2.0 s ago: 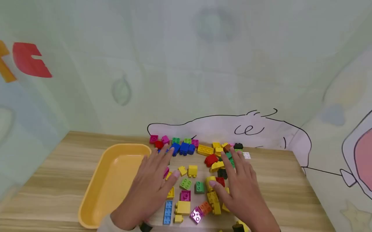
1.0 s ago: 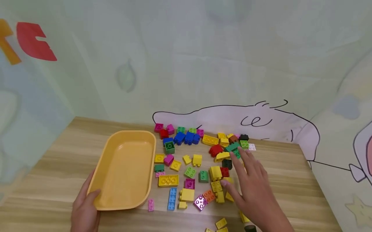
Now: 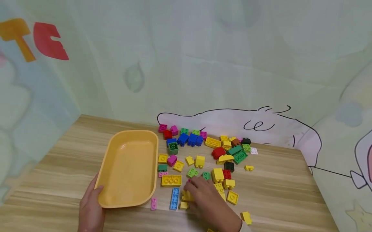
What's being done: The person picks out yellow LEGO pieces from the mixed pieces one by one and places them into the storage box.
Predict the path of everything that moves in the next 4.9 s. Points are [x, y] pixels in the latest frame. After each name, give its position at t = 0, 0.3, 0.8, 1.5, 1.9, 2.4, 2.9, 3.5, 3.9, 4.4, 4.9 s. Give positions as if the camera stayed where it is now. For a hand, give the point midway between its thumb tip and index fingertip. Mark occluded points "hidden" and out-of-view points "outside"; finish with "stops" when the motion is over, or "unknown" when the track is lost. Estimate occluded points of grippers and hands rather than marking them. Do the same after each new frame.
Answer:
yellow square brick: [188, 196] [188, 195] [152, 182] [146, 190] [122, 181] stops
long yellow 2x4 plate: [171, 180] [171, 180] [171, 180] [171, 180] [171, 180] [171, 180] [169, 182] [141, 186] [140, 193] [139, 183] [139, 183]
right hand: [178, 197] [178, 196] [145, 184] [141, 188] [179, 174] [167, 181] [165, 183] [140, 191] [136, 196] [171, 165] [190, 157]

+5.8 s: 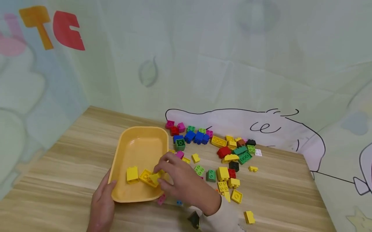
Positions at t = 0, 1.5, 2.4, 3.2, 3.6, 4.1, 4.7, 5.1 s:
yellow sloped brick: [156, 178] [145, 189] stops
small yellow brick: [196, 157] [195, 157] [171, 164] [161, 182] [154, 188] stops
flat yellow square plate: [186, 160] [186, 160] [186, 160] [186, 160] [186, 160] [184, 161] [178, 158] [160, 175]
right hand: [150, 176] [186, 158] [161, 165] [151, 180] [174, 155] [178, 161] [171, 160] [155, 174]

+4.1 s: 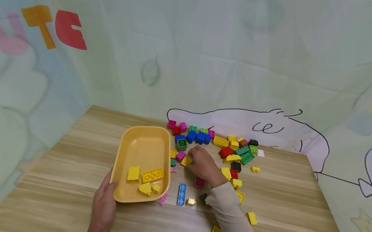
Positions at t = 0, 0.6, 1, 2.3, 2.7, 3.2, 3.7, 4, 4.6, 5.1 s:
flat yellow square plate: [186, 161] [180, 158] [162, 175] [155, 186] stops
small yellow block: [173, 154] [173, 154] [173, 154] [172, 156] [174, 158] [163, 175] [164, 181] stops
tall yellow square brick: [226, 173] [226, 173] [226, 173] [226, 173] [226, 173] [226, 173] [226, 173] [226, 173] [224, 171] [192, 162]
right hand: [180, 161] [173, 160] [157, 174] [165, 158] [164, 160] [154, 176] [202, 170] [217, 170] [213, 170] [183, 162]

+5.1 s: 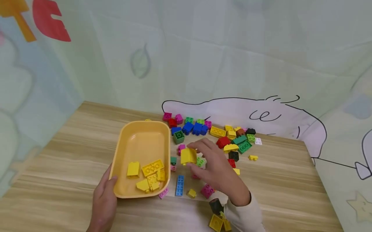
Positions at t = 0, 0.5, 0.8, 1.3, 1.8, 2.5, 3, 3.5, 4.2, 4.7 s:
tall yellow square brick: [188, 156] [163, 158] [161, 160] [157, 143] stops
yellow 2x2 brick: [236, 171] [236, 171] [236, 171] [236, 171] [232, 172] [190, 161] [163, 166] [163, 165] [161, 159] [161, 159]
right hand: [179, 156] [153, 158] [155, 158] [218, 152] [221, 169] [180, 162] [153, 166] [153, 165] [207, 169] [217, 186]

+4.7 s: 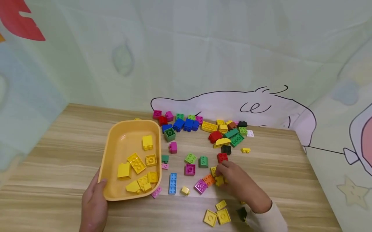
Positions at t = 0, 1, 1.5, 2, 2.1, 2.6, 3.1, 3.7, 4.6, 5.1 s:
small yellow brick: [220, 180] [167, 165] [152, 171] [151, 167] stops
tiny yellow brick: [185, 191] [185, 191] [185, 191] [185, 191] [185, 191] [181, 188] [156, 178] [149, 182] stops
flat yellow square plate: [230, 180] [230, 180] [230, 180] [230, 180] [230, 180] [230, 180] [230, 180] [230, 180] [182, 174] [155, 172]
right hand: [211, 182] [162, 170] [150, 174] [180, 177] [176, 186] [169, 191] [146, 181] [161, 172] [207, 177] [147, 177]

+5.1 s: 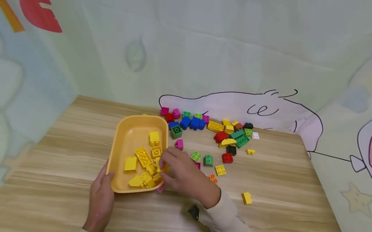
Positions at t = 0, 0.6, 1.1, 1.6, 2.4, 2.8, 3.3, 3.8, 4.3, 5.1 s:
flat yellow square plate: [220, 170] [219, 171] [219, 171] [171, 170] [160, 172] stops
flat yellow square plate: [227, 216] [227, 216] [227, 216] [227, 216] [227, 216] [227, 216] [221, 203] [168, 170] [156, 153] [156, 153]
right hand: [154, 172] [186, 166] [207, 172] [162, 171] [206, 186] [213, 211] [206, 199] [157, 173] [160, 157] [207, 199]

